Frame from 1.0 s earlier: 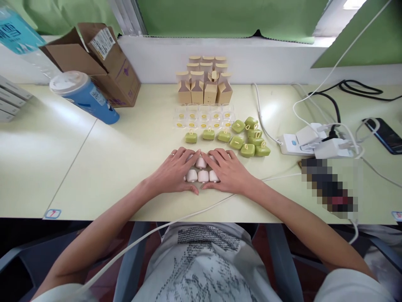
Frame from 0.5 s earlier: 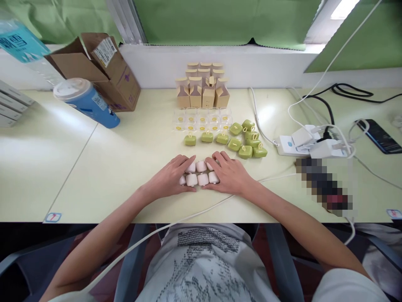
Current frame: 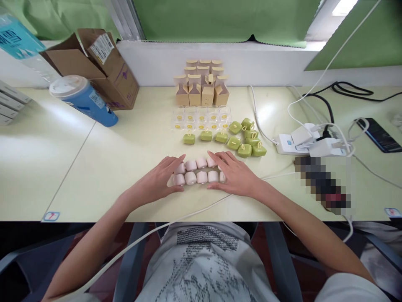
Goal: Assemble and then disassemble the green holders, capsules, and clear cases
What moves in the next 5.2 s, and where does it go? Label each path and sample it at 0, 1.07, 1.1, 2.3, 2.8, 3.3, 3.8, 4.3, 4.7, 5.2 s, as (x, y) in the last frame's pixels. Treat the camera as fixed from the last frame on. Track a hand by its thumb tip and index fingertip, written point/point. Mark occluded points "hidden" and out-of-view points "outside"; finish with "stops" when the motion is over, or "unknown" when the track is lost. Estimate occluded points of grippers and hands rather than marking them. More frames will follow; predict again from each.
left hand: (185, 188)/(189, 156) (179, 171)/(179, 166) (179, 172)/(179, 167) (184, 185)/(183, 176) (189, 183)/(188, 177) (202, 183)/(202, 173) (211, 189)/(214, 175) (211, 192)/(213, 172) (186, 183)/(186, 171) (190, 184)/(192, 176)
right hand: (204, 187)/(207, 153) (227, 166)/(219, 164) (227, 166)/(218, 165) (228, 181)/(221, 179) (217, 182)/(216, 174) (221, 182)/(215, 174) (223, 184)/(216, 176) (219, 188)/(216, 176) (221, 182)/(220, 175) (214, 186)/(210, 180)

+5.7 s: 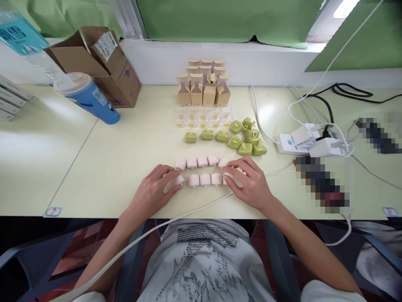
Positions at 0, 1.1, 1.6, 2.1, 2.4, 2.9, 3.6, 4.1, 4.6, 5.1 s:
pale pink capsule: (192, 163) (192, 163) (192, 163) (193, 162) (195, 166) stops
pale pink capsule: (212, 159) (212, 159) (212, 159) (213, 160) (215, 165) stops
green holder: (190, 138) (190, 138) (190, 138) (190, 138) (190, 138) (190, 138) (190, 138) (190, 138) (198, 120) (204, 117)
left hand: (181, 182)/(182, 174) (181, 168)/(184, 158) (182, 166)/(181, 162) (189, 166)/(189, 162) (191, 169)/(191, 166) (192, 167)/(191, 169) (204, 197)/(204, 162) (202, 176)/(201, 149) (202, 133)/(201, 119) (212, 133)/(203, 110)
right hand: (226, 175)/(219, 171) (221, 164)/(221, 156) (223, 159)/(217, 154) (213, 163)/(210, 157) (216, 168)/(213, 162) (218, 169)/(213, 163) (205, 193)/(201, 170) (211, 168)/(207, 149) (209, 99)/(217, 118) (204, 113)/(204, 118)

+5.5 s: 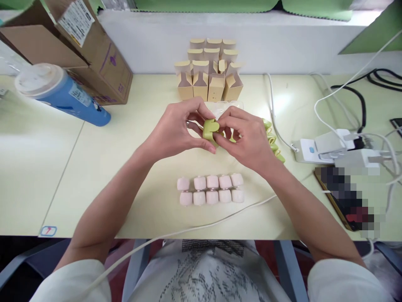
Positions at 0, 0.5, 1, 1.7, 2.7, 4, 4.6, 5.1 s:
green holder: (210, 129) (181, 136) (183, 144) (181, 145) hidden (182, 144) (189, 142) (193, 139)
green holder: (213, 139) (213, 139) (213, 139) (211, 140) (212, 128) hidden hidden hidden
small yellow loop pin: hidden (245, 96) (221, 132) (205, 156) stops
left hand: (221, 152)/(209, 124) (184, 147)/(183, 137) (175, 147)/(177, 140) (181, 140)/(178, 144) (217, 138)/(221, 120) unknown
right hand: (214, 131)/(212, 135) (244, 109)/(248, 108) (208, 153)/(205, 159) (215, 141)/(209, 138) (213, 129)/(214, 132) (222, 153)/(210, 152) (238, 132)/(233, 129) (234, 144)/(231, 135)

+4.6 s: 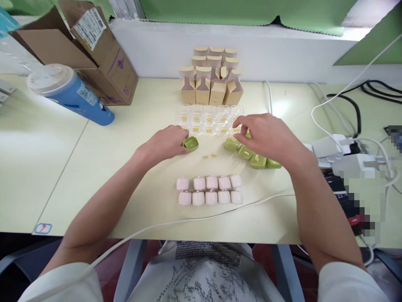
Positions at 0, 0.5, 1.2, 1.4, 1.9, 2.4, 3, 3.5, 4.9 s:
green holder: (191, 143) (194, 141) (197, 137) stops
green holder: (232, 144) (232, 143) (221, 132) (214, 124) (217, 131) (193, 133) (211, 138) stops
small yellow loop pin: hidden hidden hidden hidden hidden (228, 145) (224, 154) (226, 159) (226, 159)
left hand: (185, 150)/(184, 144) (189, 145)/(187, 137) (218, 147)/(223, 121) (218, 139)/(216, 119) (226, 146)/(223, 125) (194, 140)/(201, 127) (210, 143)/(215, 134) (206, 143)/(207, 143) (189, 129)/(189, 129)
right hand: (238, 134)/(234, 132) (235, 146)/(232, 138) (217, 124)/(214, 119) (215, 125)/(215, 118) (214, 131)/(208, 127) (231, 142)/(231, 144) (229, 157)/(228, 155) (242, 142)/(245, 137) (245, 152)/(244, 143)

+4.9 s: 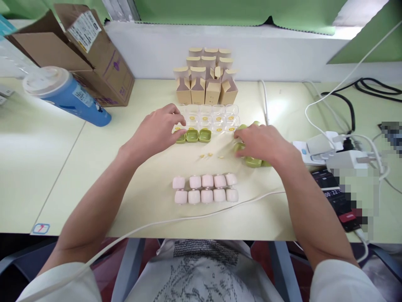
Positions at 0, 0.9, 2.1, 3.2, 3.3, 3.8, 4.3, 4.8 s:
green holder: (240, 147) (205, 124) (189, 113) (221, 137) (222, 138) (218, 137) stops
green holder: (257, 128) (257, 128) (257, 128) (257, 128) (257, 128) (257, 128) (257, 128) (265, 114)
small yellow loop pin: hidden hidden (227, 144) (229, 155) stops
left hand: (183, 128)/(184, 128) (214, 137)/(209, 117) (198, 127)/(198, 106) (205, 136)/(203, 131) (202, 137)/(203, 136) (203, 145)/(208, 146) (203, 141)/(209, 141) (199, 128)/(203, 132)
right hand: (240, 150)/(239, 141) (203, 134)/(198, 131) (238, 143)/(231, 149) unknown

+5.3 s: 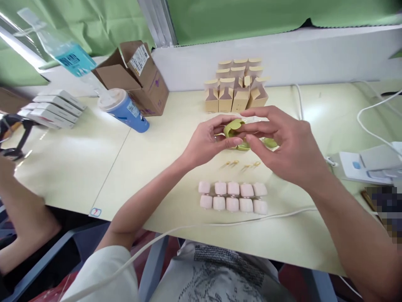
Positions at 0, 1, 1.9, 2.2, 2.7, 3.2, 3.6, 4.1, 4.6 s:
green holder: (234, 128) (226, 126) (223, 126) (226, 129) (236, 138) (265, 144) (260, 145) stops
small yellow loop pin: (284, 128) (252, 128) (229, 171) stops
left hand: (252, 144)/(244, 122) (239, 139)/(232, 121) (229, 140)/(225, 119) (231, 142)/(226, 121) (241, 153)/(233, 133) (203, 140)/(198, 135) (203, 149)/(198, 149) (204, 145)/(195, 148) (207, 130)/(201, 137)
right hand: (247, 137)/(236, 118) (260, 124)/(260, 112) (255, 143)/(247, 145) (276, 138)/(270, 143) (249, 144)/(239, 130) (281, 146)/(268, 142) (273, 149)/(260, 140) (279, 143)/(266, 135) (286, 146)/(279, 139)

